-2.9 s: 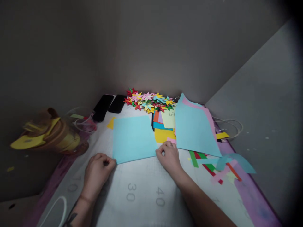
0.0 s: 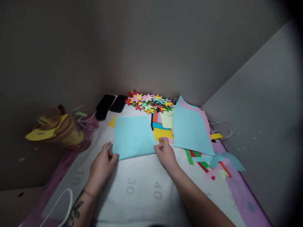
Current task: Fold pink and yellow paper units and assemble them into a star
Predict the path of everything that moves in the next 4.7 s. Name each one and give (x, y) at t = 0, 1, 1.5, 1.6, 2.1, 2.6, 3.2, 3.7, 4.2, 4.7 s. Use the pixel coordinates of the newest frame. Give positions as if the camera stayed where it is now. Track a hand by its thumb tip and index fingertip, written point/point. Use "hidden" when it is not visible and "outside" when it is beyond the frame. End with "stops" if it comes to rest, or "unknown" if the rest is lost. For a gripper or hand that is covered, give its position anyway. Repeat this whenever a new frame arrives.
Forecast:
left hand: (117, 153)/(111, 143) (116, 154)/(110, 149) (116, 155)/(110, 154) (116, 156)/(110, 154) (114, 156)/(119, 150) (113, 156)/(118, 148) (142, 164)/(150, 154) (122, 177)/(121, 160) (120, 178)/(117, 162) (113, 173)/(114, 159)
right hand: (157, 146)/(159, 141) (158, 148)/(158, 142) (158, 148)/(158, 142) (158, 147)/(158, 143) (157, 147)/(158, 142) (108, 182)/(118, 154) (153, 168)/(156, 151) (154, 166)/(156, 151) (147, 168)/(145, 153) (136, 177)/(134, 160)

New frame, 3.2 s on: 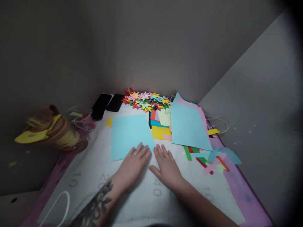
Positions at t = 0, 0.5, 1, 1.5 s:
left hand: (140, 163)/(148, 153) (121, 177)/(119, 160) (118, 178)/(115, 162) (111, 174)/(111, 159)
right hand: (151, 166)/(154, 149) (152, 165)/(154, 150) (145, 167)/(143, 151) (135, 177)/(132, 160)

